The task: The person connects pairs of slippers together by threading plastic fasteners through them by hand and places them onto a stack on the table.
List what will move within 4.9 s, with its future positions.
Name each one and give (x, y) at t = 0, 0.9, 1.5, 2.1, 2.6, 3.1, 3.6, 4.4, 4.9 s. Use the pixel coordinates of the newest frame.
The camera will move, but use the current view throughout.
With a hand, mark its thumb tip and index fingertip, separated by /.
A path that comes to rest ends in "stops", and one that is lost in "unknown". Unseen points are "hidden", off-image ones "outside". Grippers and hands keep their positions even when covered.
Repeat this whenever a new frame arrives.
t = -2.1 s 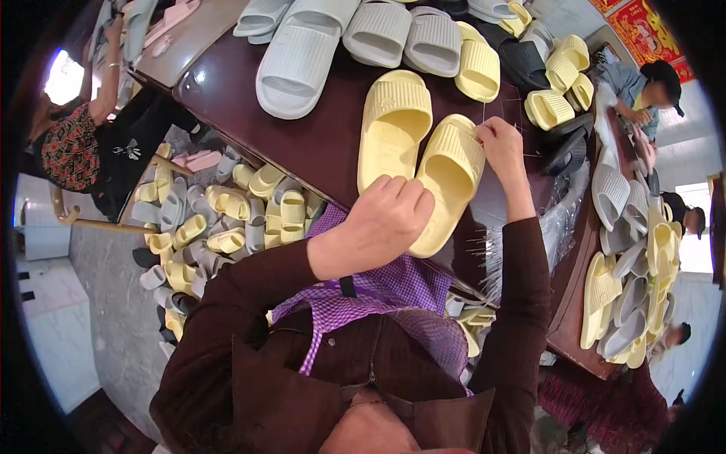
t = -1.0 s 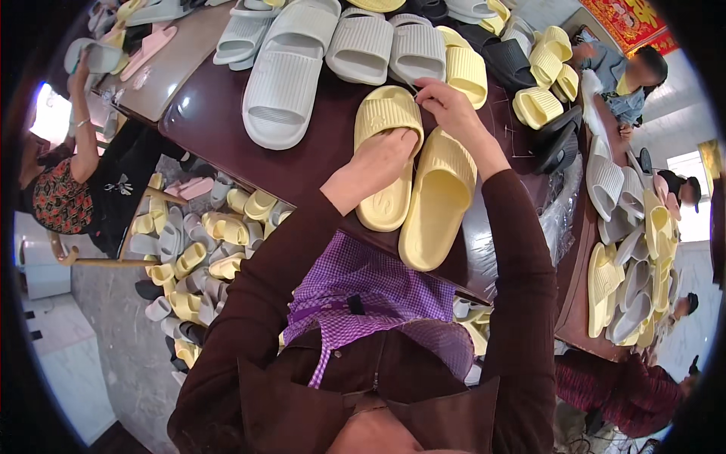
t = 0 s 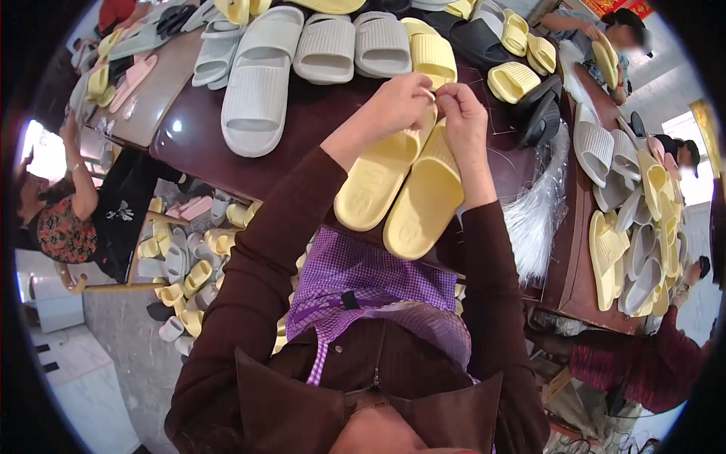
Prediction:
yellow slipper: (380, 165) (391, 166) (390, 169) (390, 170) (396, 161) (388, 159) (447, 166) (623, 274) (611, 295)
yellow slipper: (429, 193) (427, 199) (424, 202) (426, 199) (439, 192) (444, 178) (497, 107) (651, 250) (641, 258)
thin clear plastic fastener: (433, 93) (446, 108) (440, 113) (439, 116) (452, 107) (449, 115) hidden hidden hidden
left hand: (425, 99)/(427, 92) (433, 109)/(435, 109) (433, 109)/(436, 109) (434, 112)/(437, 113) (418, 88)/(422, 88) (392, 94)/(393, 97) (398, 73)/(411, 83) (380, 70)/(385, 81) (423, 82)/(427, 91)
right hand: (441, 96)/(439, 92) (454, 120)/(452, 117) (446, 125)/(447, 123) (443, 124)/(444, 121) (474, 121)/(479, 114) (412, 165)/(428, 164) (477, 166)/(493, 149) (628, 281)/(640, 271) (633, 305)/(642, 297)

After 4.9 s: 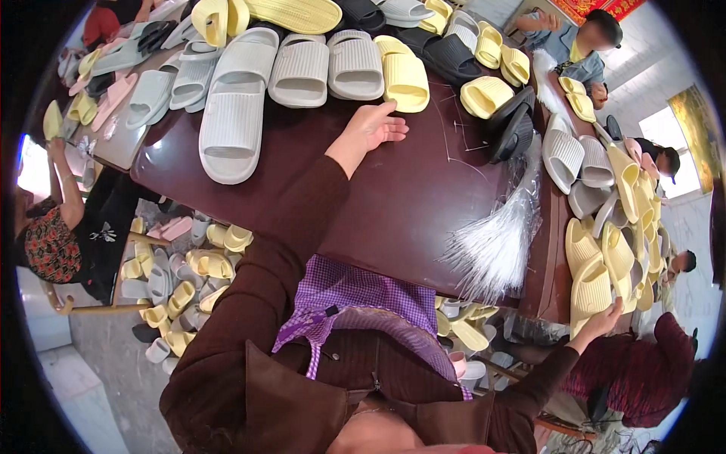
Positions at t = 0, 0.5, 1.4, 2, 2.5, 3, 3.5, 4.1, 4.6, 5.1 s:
yellow slipper: (405, 82) (411, 118) (352, 209) (241, 93) (189, 69) (293, 149) (351, 178) stops
yellow slipper: (391, 48) (410, 78) (440, 162) (516, 165) (381, 226) (449, 213) (415, 194) stops
thin clear plastic fastener: hidden hidden hidden hidden hidden hidden hidden hidden (444, 267) (490, 302)
left hand: (393, 102)/(397, 111) (390, 134)/(396, 136) (297, 212)/(305, 202) (152, 137)/(156, 118) (122, 122)/(127, 106) (236, 86)/(246, 75) (382, 116)/(391, 101) (418, 230)/(422, 219) (425, 235)/(432, 226) (472, 292)/(480, 288)
right hand: (615, 304)/(624, 295) (601, 325)/(610, 317) (487, 163)/(477, 156) (592, 189)/(583, 181) (451, 210)/(453, 206) (513, 179)/(506, 172) (513, 163)/(517, 152) (462, 252)/(460, 244) (461, 271)/(461, 265) (505, 323)/(510, 326)

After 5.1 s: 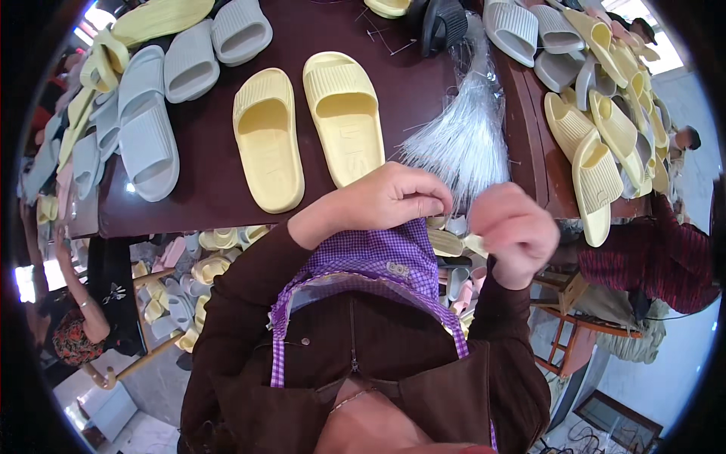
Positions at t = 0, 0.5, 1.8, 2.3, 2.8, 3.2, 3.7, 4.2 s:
thin clear plastic fastener: (458, 216) (425, 217) (341, 59) (326, 40) (278, 45) (246, 83) (257, 75) (289, 47)
left hand: (436, 209)/(446, 200) (374, 228)/(369, 219) (320, 140)/(315, 146) (318, 135)/(314, 139) (298, 126)/(298, 121) (302, 123)/(301, 119) (301, 122)/(298, 118) (276, 77)/(274, 61)
right hand: (480, 242)/(488, 244) (523, 135)/(525, 129) (350, 54)/(358, 51) (338, 42)/(346, 38) (293, 47)/(289, 46) (261, 74)/(259, 76) (269, 67)/(266, 67) (309, 37)/(304, 32)

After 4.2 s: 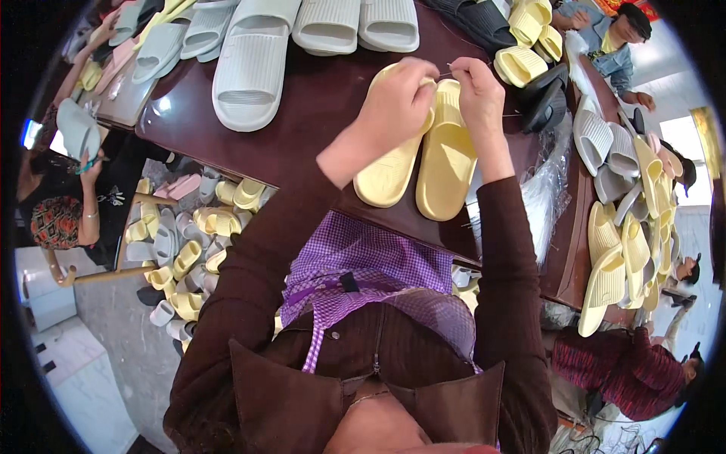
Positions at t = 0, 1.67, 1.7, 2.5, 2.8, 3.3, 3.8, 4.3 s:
yellow slipper: (391, 145) (392, 158) (393, 158) (388, 168) (394, 161) (389, 155) (573, 153) (644, 224)
yellow slipper: (447, 152) (436, 174) (437, 174) (434, 173) (448, 165) (452, 158) (634, 122) (656, 166)
thin clear plastic fastener: (445, 70) (444, 86) (444, 86) (441, 94) (455, 89) (423, 91) hidden hidden
left hand: (428, 90)/(434, 76) (439, 84)/(442, 81) (439, 84)/(442, 81) (435, 97)/(435, 95) (442, 84)/(445, 83) (389, 59)/(390, 57) (364, 52)/(367, 49) (380, 58)/(382, 53)
right hand: (458, 70)/(457, 64) (448, 101)/(449, 96) (448, 101)/(448, 96) (446, 101)/(446, 98) (478, 95)/(479, 90) (412, 152)/(424, 157) (601, 167)/(615, 159) (661, 234)/(663, 237)

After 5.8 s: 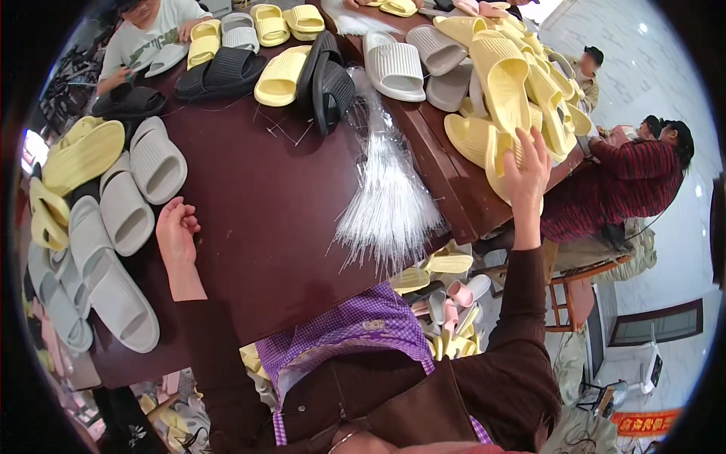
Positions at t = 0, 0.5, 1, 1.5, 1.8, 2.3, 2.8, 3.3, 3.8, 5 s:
yellow slipper: (508, 165) (509, 146) (517, 129) (514, 115) (519, 113) (523, 118) (525, 137) stops
light grey slipper: (159, 165) (159, 165) (159, 165) (159, 165) (159, 165) (158, 171) (227, 220) (274, 223) (297, 291) (286, 254)
light grey slipper: (149, 127) (149, 127) (149, 127) (149, 127) (149, 127) (149, 127) (208, 151) (200, 167) (192, 268) (197, 266)
left hand: (179, 204)/(181, 198) (181, 206)/(182, 200) (180, 207)/(181, 201) (178, 212)/(179, 205) (185, 198)/(189, 197) (177, 180)/(187, 178) (265, 241)/(270, 234) (247, 283)/(259, 272) (147, 297)/(151, 285) (192, 270)/(185, 257)
right hand: (510, 151)/(519, 130) (497, 123)/(505, 102) (509, 105)/(514, 87) (508, 93)/(511, 81) (511, 88)/(515, 75) (526, 89)/(524, 76) (291, 233)/(278, 215) (334, 223)/(320, 214) (362, 266)/(347, 257) (356, 184)/(348, 178)

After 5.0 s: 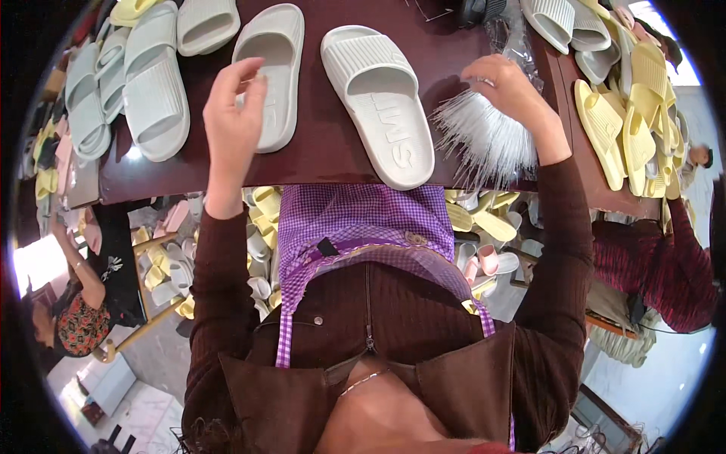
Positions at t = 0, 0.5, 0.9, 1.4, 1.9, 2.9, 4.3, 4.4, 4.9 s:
light grey slipper: (378, 104) (379, 104) (358, 76) (350, 70) stops
thin clear plastic fastener: hidden hidden (442, 78) (426, 83) (431, 93) (447, 124) (394, 100) (383, 118) (332, 99)
left hand: (261, 77)/(259, 63) (359, 110)/(355, 84) (327, 72)/(330, 49) (328, 75)/(324, 57) (321, 78)/(320, 57) (437, 116)/(442, 107) (328, 153)/(319, 142) (327, 177)/(318, 170) (312, 142)/(302, 144)
right hand: (476, 83)/(470, 74) (478, 89)/(478, 85) (487, 90)/(488, 85) (457, 77)/(456, 70) (583, 54)/(581, 48) (449, 124)/(449, 120) (450, 71)/(446, 62) (422, 88)/(418, 83) (360, 75)/(360, 74)

